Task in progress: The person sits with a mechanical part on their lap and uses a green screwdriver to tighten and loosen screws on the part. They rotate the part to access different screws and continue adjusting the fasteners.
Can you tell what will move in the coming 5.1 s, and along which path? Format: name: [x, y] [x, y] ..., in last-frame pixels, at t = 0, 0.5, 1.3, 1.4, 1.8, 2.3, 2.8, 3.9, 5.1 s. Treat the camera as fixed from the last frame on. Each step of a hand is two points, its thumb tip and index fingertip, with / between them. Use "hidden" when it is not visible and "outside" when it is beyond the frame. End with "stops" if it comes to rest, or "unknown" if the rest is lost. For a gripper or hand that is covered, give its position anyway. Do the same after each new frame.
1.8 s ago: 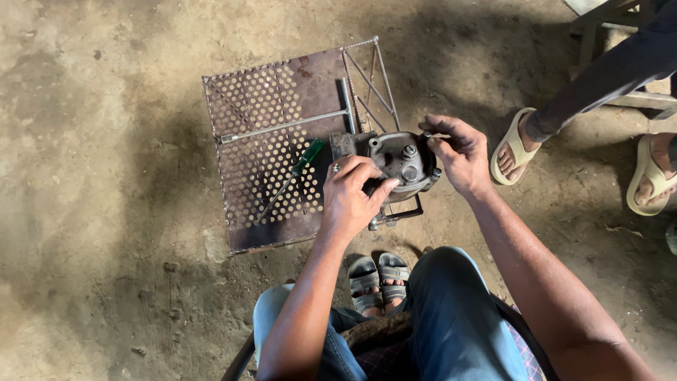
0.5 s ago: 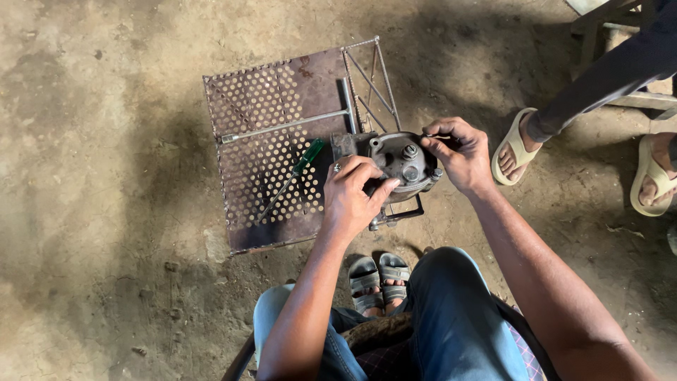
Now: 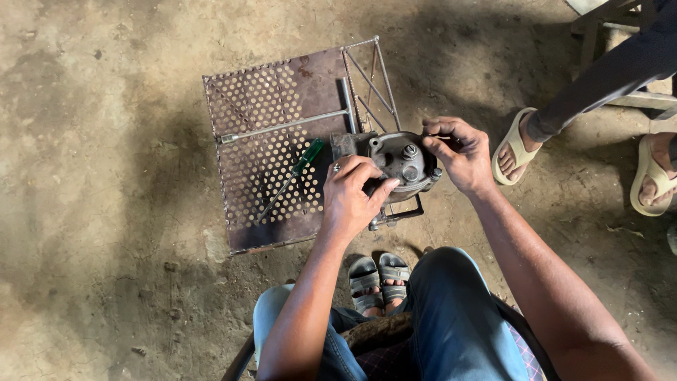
dark cover bolt: [426, 133] [426, 134] [427, 136] [426, 134] [426, 135] [427, 136] [430, 135] [466, 162] [460, 168]
right hand: [427, 139]/[428, 132] [430, 138]/[428, 131] [426, 140]/[428, 135] [428, 139]/[428, 134] [427, 140]/[428, 135] [428, 141]/[431, 135] [430, 135]/[435, 130] [441, 172]/[445, 158] [430, 189]/[441, 161]

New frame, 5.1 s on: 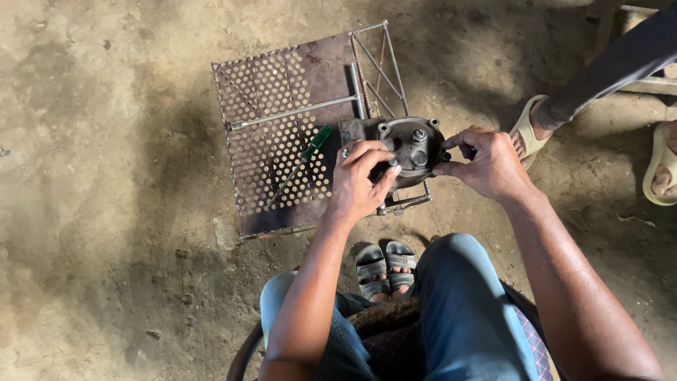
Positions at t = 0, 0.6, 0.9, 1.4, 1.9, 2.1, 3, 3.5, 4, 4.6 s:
dark cover bolt: [468, 151] [468, 151] [469, 152] [469, 152] [470, 152] [469, 152] [473, 149] [474, 150] [474, 151] [478, 142]
dark cover bolt: [392, 162] [393, 161] [394, 160] [394, 161] [395, 161] [395, 162] [288, 160] [298, 172] [291, 165] [298, 172]
left hand: [398, 168]/[390, 157] [399, 167]/[390, 154] [401, 168]/[388, 158] [396, 167]/[391, 154] [400, 168]/[390, 159] [401, 168]/[388, 160] [302, 156]/[303, 154] [309, 174]/[302, 171] [305, 164]/[298, 164] [331, 150]/[329, 144]
right hand: [437, 174]/[448, 145] [438, 173]/[449, 145] [439, 173]/[449, 146] [439, 174]/[448, 146] [439, 174]/[450, 147] [439, 174]/[448, 147] [444, 170]/[452, 144] [445, 171]/[453, 145] [446, 172]/[455, 146] [462, 157]/[457, 138]

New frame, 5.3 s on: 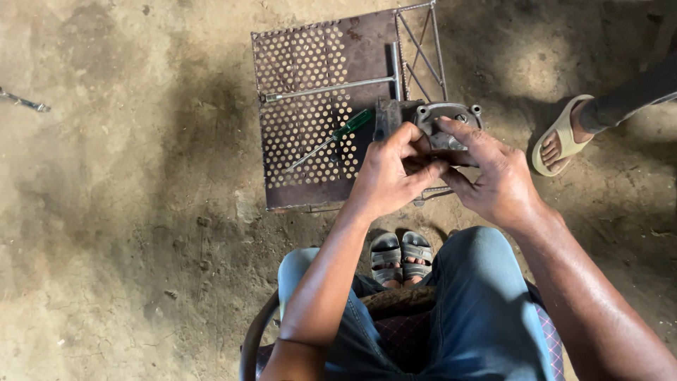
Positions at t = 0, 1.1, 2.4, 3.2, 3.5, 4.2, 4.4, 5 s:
dark cover bolt: [436, 157] [320, 152] hidden hidden hidden hidden hidden hidden
dark cover bolt: hidden hidden [487, 145] [486, 145] [484, 148] [444, 161] [436, 161] [308, 148]
left hand: [443, 165]/[426, 151] [328, 156]/[325, 146] [330, 136]/[320, 136] [331, 134]/[322, 135] [332, 134]/[323, 134] [433, 169]/[424, 156] [446, 172]/[434, 160] [331, 149]/[333, 142]
right hand: [444, 174]/[444, 123] [465, 151]/[469, 123] [485, 155]/[484, 134] [487, 157]/[484, 136] [483, 159]/[483, 139] [447, 177]/[447, 152] [444, 183]/[444, 151] [463, 156]/[468, 141]

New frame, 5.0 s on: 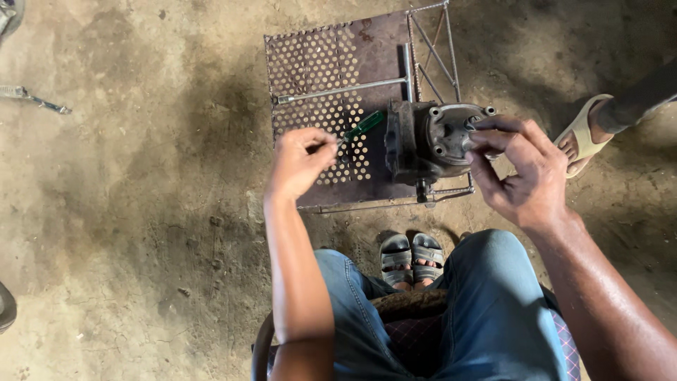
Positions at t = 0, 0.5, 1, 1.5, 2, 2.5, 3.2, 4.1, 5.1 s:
green-handled screwdriver: [345, 138] [345, 138] [345, 138] [342, 138] [328, 130] [533, 101] [523, 60] [506, 52] [495, 52]
dark cover bolt: [315, 148] [329, 160] [322, 148] hidden hidden hidden hidden hidden hidden
left hand: [338, 149]/[340, 142] [336, 164]/[339, 162] [338, 146]/[327, 142] [332, 141]/[324, 135] [327, 133]/[320, 131] [469, 152]/[461, 102] [444, 168]/[438, 83] [441, 168]/[453, 96] [446, 168]/[450, 91]
right hand: [471, 155]/[475, 140] [468, 153]/[472, 141] [421, 281]/[421, 267] outside/[475, 363] [432, 215]/[430, 189] [568, 72]/[606, 33] [540, 20]/outside [510, 22]/[520, 5] outside/[538, 18]

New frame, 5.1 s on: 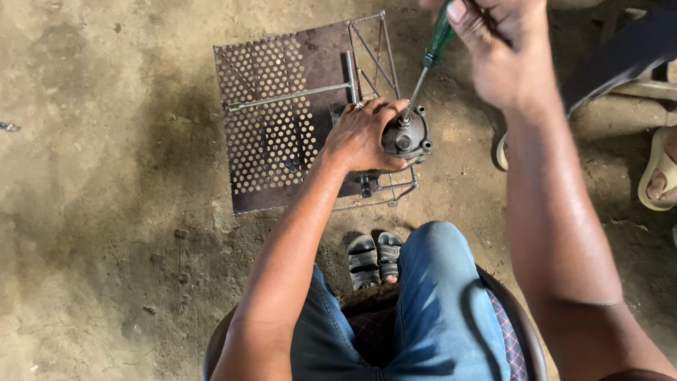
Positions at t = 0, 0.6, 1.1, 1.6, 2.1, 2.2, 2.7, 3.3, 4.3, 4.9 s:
right hand: [452, 9]/[459, 30] [436, 20]/[444, 33] [435, 8]/[441, 20] [446, 8]/outside [439, 16]/outside [440, 8]/outside [434, 23]/outside [445, 17]/outside [424, 19]/outside [433, 3]/outside

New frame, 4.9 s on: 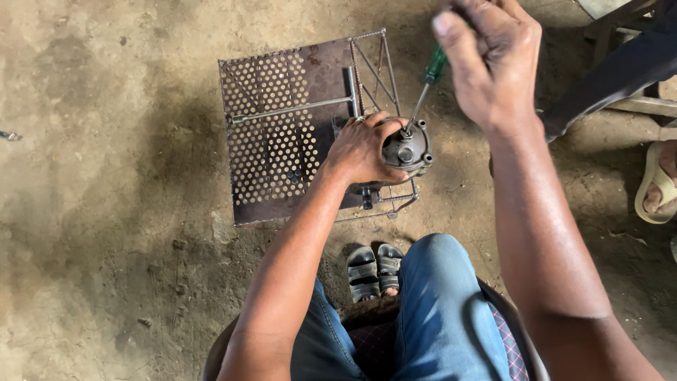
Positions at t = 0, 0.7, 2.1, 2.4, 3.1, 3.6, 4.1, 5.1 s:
green-handled screwdriver: [429, 79] [429, 84] [429, 85] [423, 86] [428, 87] [429, 86] [513, 78] [496, 91]
metal lock nut: [406, 134] [406, 134] [406, 135] [400, 134] [404, 133] [407, 129] [390, 109] [279, 167]
left hand: [404, 182]/[401, 121] [404, 181]/[404, 119] [411, 140]/[399, 129] [413, 147]/[399, 126] [413, 142]/[398, 133] [422, 145]/[400, 127] [402, 112]/[393, 106] [290, 164]/[275, 153]
right hand: [436, 24]/[442, 2] [436, 39]/[434, 12] [435, 45]/[435, 18] [429, 50]/[429, 20] [433, 49]/[432, 19] [433, 49]/[433, 19] [573, 17]/outside [564, 30]/[547, 30]

